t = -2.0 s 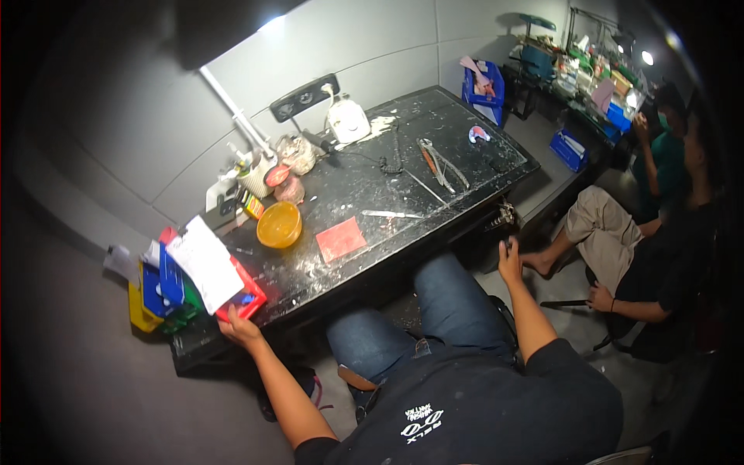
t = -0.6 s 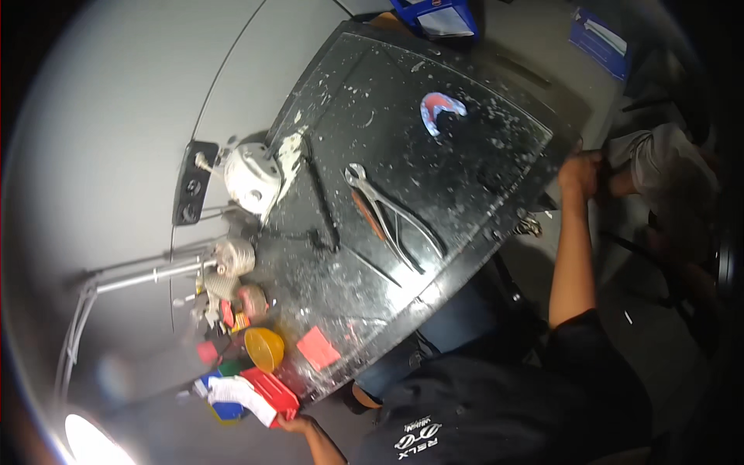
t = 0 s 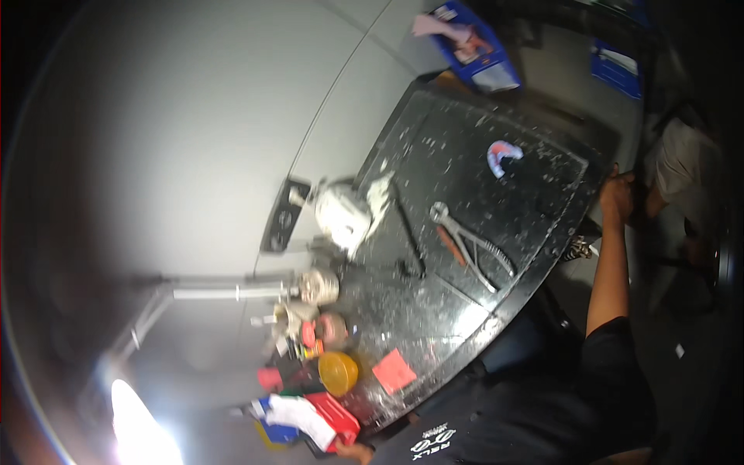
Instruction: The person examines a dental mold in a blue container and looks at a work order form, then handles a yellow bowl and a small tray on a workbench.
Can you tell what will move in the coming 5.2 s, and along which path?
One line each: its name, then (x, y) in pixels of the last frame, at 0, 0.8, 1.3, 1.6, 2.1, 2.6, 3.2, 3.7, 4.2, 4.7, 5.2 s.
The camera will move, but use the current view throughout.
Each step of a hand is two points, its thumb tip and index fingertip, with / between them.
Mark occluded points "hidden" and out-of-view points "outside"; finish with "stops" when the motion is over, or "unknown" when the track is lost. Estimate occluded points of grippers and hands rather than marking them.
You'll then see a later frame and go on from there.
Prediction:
red plastic bin with clipped work order form: (321, 421) (315, 379) (323, 383) (325, 387) (328, 388) (319, 382) stops
yellow bowl: (337, 372) (337, 372) (337, 372) (337, 372) (337, 372) (337, 372) (341, 350) (354, 303) stops
left hand: (325, 428)/(327, 421) (315, 398)/(308, 390) (331, 406)/(317, 401) (335, 413)/(318, 404) (335, 416)/(320, 405) (329, 412)/(315, 405) stops
right hand: (614, 163)/(625, 179) (546, 199)/(565, 212) (372, 316)/(379, 314) (366, 302)/(370, 301) (379, 300)/(374, 297) (365, 329)/(369, 324) (367, 323)/(371, 328) (383, 275)/(389, 286) (389, 296)/(402, 289) (401, 320)/(401, 304) (421, 369)/(390, 342)

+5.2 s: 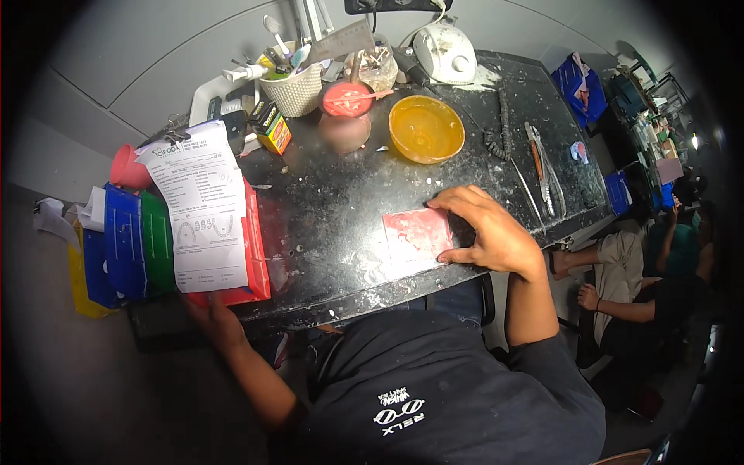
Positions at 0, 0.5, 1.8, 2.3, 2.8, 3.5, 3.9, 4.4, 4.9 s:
pink wax sheet: (418, 236) (441, 199) (453, 105) (464, 107) (503, 160) (484, 180) stops
right hand: (448, 259)/(436, 205) (469, 230)/(472, 173) (486, 116)/(471, 95) (493, 124)/(481, 102) (513, 173)/(517, 155) (428, 310)/(431, 271) (412, 321)/(407, 281) (401, 312)/(391, 289) (408, 307)/(400, 299)

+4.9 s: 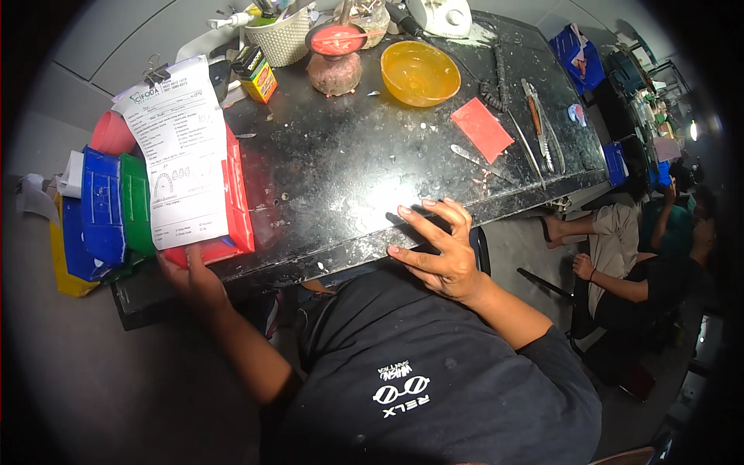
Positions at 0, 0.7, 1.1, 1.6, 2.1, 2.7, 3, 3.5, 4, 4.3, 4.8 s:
red plastic bin with clipped work order form: (189, 172) (199, 171) (201, 171) (206, 175) (206, 175) (200, 183) (190, 197) (174, 221) (177, 218) (182, 215) hidden
left hand: (189, 236)/(167, 221) (193, 236)/(172, 220) (194, 237)/(175, 221) (197, 241)/(176, 225) (198, 244)/(175, 227) (191, 252)/(171, 234) (180, 263)/(158, 245) (168, 260)/(147, 241) (171, 246)/(150, 223) (172, 243)/(149, 219) unknown
right hand: (403, 262)/(394, 252) (517, 94)/(487, 92) (458, 65)/(446, 60) (432, 75)/(434, 67) (437, 71)/(436, 64) (481, 64)/(462, 45) (502, 47)/(495, 45) (476, 59)/(477, 60) (480, 62)/(487, 78) (471, 73)/(481, 84) (457, 66)/(451, 66)

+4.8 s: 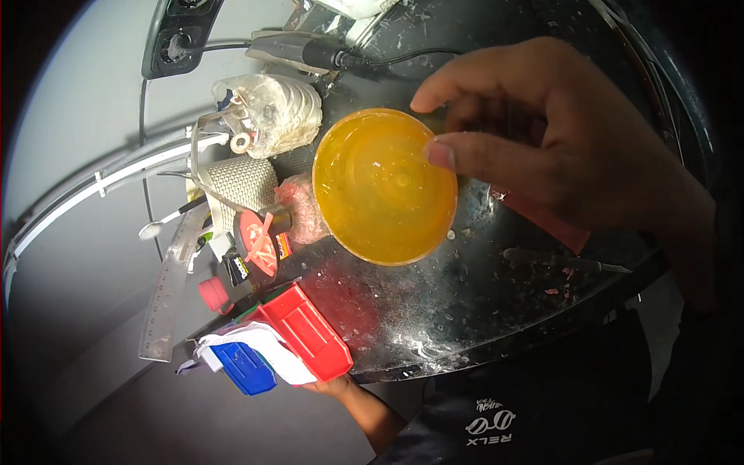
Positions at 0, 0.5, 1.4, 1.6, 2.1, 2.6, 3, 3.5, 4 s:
yellow bowl: (385, 186) (405, 201) (396, 205) (400, 199) (399, 205) (401, 204) (402, 202) (397, 203) (404, 217)
right hand: (426, 150)/(423, 130) (450, 183)/(409, 149) (449, 186)/(406, 138) (453, 181)/(413, 135) (445, 191)/(402, 135) (444, 195)/(393, 137) (448, 190)/(404, 135) (450, 187)/(408, 135) (450, 187)/(400, 147)

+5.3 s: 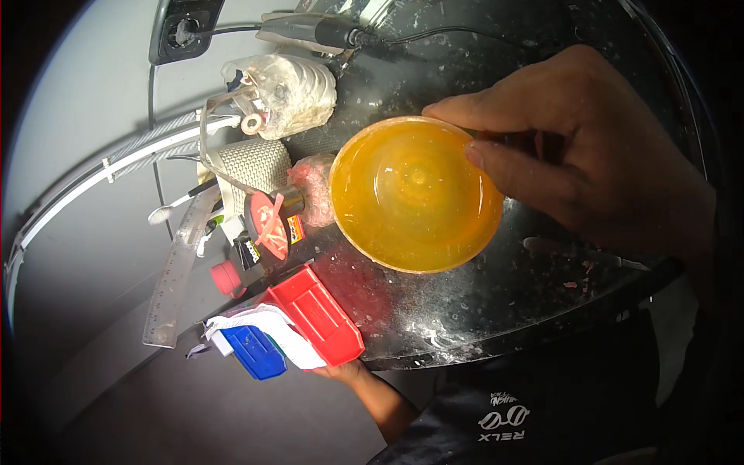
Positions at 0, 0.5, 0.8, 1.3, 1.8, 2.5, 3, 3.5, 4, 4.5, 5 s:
red plastic bin with clipped work order form: (307, 320) (307, 320) (307, 320) (307, 320) (307, 320) (308, 319) (308, 319) (305, 318) (305, 304) (287, 289) (288, 287)
yellow bowl: (416, 194) (415, 194) (413, 193) (411, 191) (404, 177) (402, 174) (402, 173) (395, 174) stops
left hand: (310, 355)/(289, 330) (313, 347)/(289, 331) (314, 347)/(289, 331) (312, 348)/(289, 331) (313, 349)/(290, 332) (313, 348)/(291, 332) (312, 348)/(291, 331) (315, 346)/(293, 331) (313, 338)/(296, 327) (310, 317)/(292, 309) (317, 317)/(298, 309)
right hand: (455, 176)/(403, 130) (460, 160)/(408, 118) (467, 155)/(414, 117) (449, 163)/(395, 118) (465, 159)/(425, 117) (452, 162)/(416, 112) (454, 157)/(419, 110) (481, 116)/(458, 96) (495, 109)/(457, 95) outside (670, 115)/(673, 74)

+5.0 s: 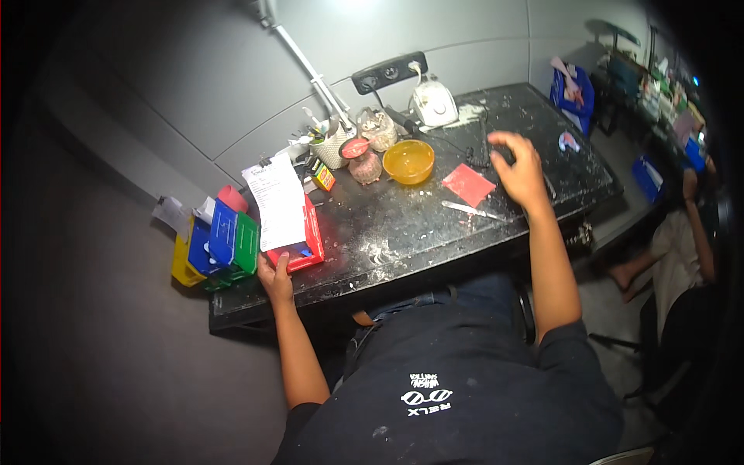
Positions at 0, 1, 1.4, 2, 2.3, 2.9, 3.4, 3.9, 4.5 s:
right hand: (497, 156)/(494, 141) (504, 181)/(500, 161) (497, 207)/(489, 192) (500, 192)/(502, 178) (399, 214)/(396, 196) (310, 176)/(309, 164) (311, 178)/(310, 169) (403, 180)/(403, 163) (506, 172)/(510, 160)

